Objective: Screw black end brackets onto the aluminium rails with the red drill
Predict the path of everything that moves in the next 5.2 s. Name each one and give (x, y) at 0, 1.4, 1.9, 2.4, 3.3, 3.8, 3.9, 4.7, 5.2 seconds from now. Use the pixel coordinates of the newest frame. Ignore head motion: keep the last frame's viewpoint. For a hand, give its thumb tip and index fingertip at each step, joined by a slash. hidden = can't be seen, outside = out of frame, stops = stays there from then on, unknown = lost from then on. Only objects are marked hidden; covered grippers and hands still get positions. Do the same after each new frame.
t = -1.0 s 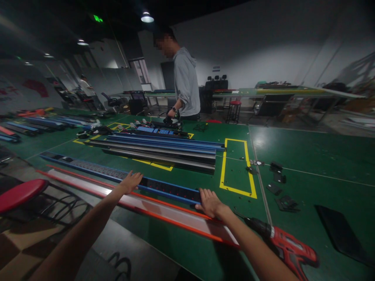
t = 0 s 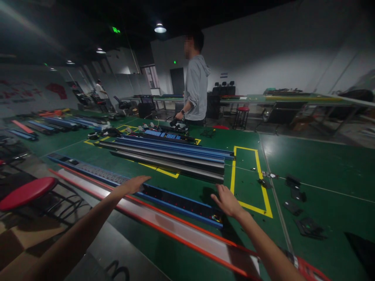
shorter black and silver rail: (163, 165) (158, 166) (153, 171) (149, 178) (151, 180) (155, 181) stops
left hand: (140, 186)/(151, 178) (157, 171)/(160, 172) (149, 175)/(156, 175) (149, 184)/(155, 181) (144, 188)/(153, 185) (156, 168)/(160, 166) (160, 165)/(164, 161) (165, 161)/(166, 162) (163, 163)/(164, 162)
right hand: (212, 194)/(213, 187) (215, 185)/(212, 183) (215, 190)/(211, 186) (214, 200)/(211, 195) (207, 203)/(210, 205) (216, 178)/(218, 180) (218, 175)/(218, 171) (218, 172)/(215, 172) (219, 174)/(214, 173)

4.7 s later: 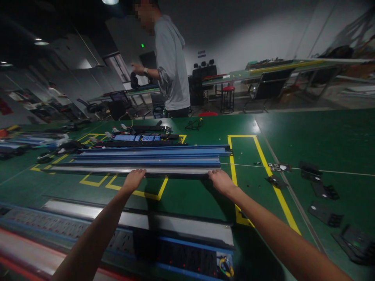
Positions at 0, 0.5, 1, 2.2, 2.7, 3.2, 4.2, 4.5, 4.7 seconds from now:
longer black and silver rail: (128, 170) (123, 174) (116, 183) (113, 196) (110, 195) (112, 190) (111, 190) (107, 195) (107, 197)
left hand: (143, 175)/(145, 175) (138, 180)/(140, 178) (134, 187)/(136, 186) (121, 204)/(131, 199) (132, 197)/(138, 197) (123, 197)/(132, 191) (120, 199)/(130, 192) (126, 203)/(131, 200) (127, 201)/(130, 201)
right hand: (214, 177)/(210, 177) (215, 183)/(209, 181) (218, 190)/(212, 188) (209, 210)/(209, 208) (229, 193)/(228, 194) (240, 205)/(235, 198) (247, 202)/(245, 203) (221, 203)/(220, 198) (215, 207)/(215, 206)

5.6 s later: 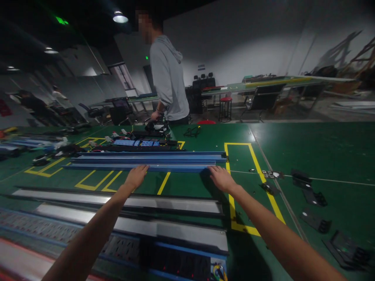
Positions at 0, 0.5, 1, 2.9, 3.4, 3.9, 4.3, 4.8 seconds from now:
blue aluminium rail: (139, 167) (139, 167) (135, 172) (126, 187) stops
blue aluminium rail: (148, 157) (148, 157) (148, 157) (148, 157) (152, 159) (154, 159) (149, 162) (143, 168)
left hand: (145, 173)/(149, 168) (147, 170)/(148, 171) (146, 175)/(147, 175) (139, 190)/(140, 190) (153, 165)/(156, 160) (158, 162)/(158, 163) (154, 165)/(154, 166) (148, 170)/(149, 172)
right hand: (211, 176)/(208, 167) (208, 170)/(208, 171) (211, 176)/(210, 177) (212, 189)/(214, 193) (225, 162)/(222, 157) (223, 160)/(223, 163) (222, 164)/(221, 166) (217, 170)/(217, 172)

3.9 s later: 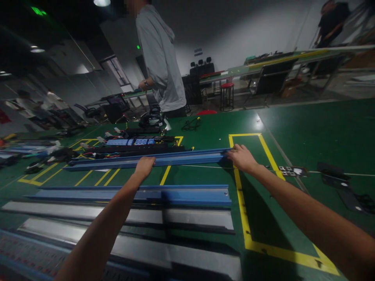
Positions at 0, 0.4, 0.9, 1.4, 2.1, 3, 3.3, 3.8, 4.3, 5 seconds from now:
blue aluminium rail: (146, 161) (141, 165) (134, 172) (128, 178) (120, 186) (86, 223) stops
left hand: (154, 163)/(154, 164) (148, 166)/(149, 167) (142, 173)/(144, 175) (135, 178)/(137, 180) (133, 185)/(137, 177) outside outside outside outside outside
right hand: (229, 156)/(229, 158) (228, 161)/(227, 163) (223, 168)/(223, 171) (219, 177)/(219, 179) (223, 183)/(216, 180) outside outside outside outside outside

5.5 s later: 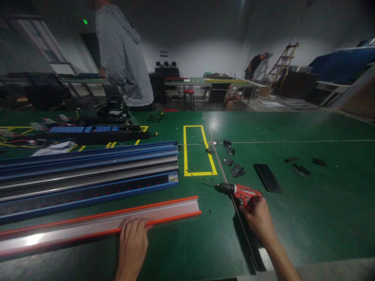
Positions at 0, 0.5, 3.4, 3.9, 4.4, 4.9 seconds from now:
orange and silver rail: (56, 236) (35, 247) (44, 247) stops
black end bracket: (228, 162) (228, 162) (226, 162) (196, 201) (193, 212) (204, 210)
left hand: (146, 224)/(149, 221) (135, 231)/(138, 226) (135, 235)/(135, 228) stops
right hand: (243, 205)/(251, 200) (244, 207)/(249, 194) (232, 161)/(230, 159) (207, 200)/(201, 193) (204, 213)/(199, 209) (214, 214)/(209, 210)

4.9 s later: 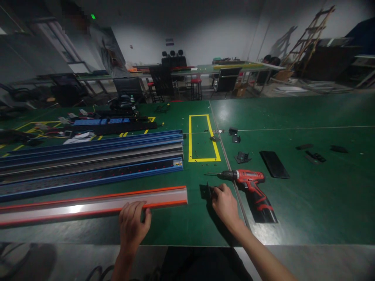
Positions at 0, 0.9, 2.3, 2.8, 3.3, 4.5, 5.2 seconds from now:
black end bracket: (207, 192) (215, 191) (204, 193) (200, 191) (200, 189) (198, 187) (192, 186)
left hand: (147, 209)/(147, 202) (147, 209)/(146, 203) (147, 209)/(147, 202) (146, 208)/(146, 200) (145, 206)/(147, 201) (148, 201)/(148, 195) (148, 200)/(148, 195)
right hand: (216, 196)/(211, 192) (224, 195)/(218, 187) (211, 198)/(206, 189) (206, 195)/(204, 187) (206, 193)/(203, 185) (205, 191)/(201, 182) (198, 190)/(194, 182)

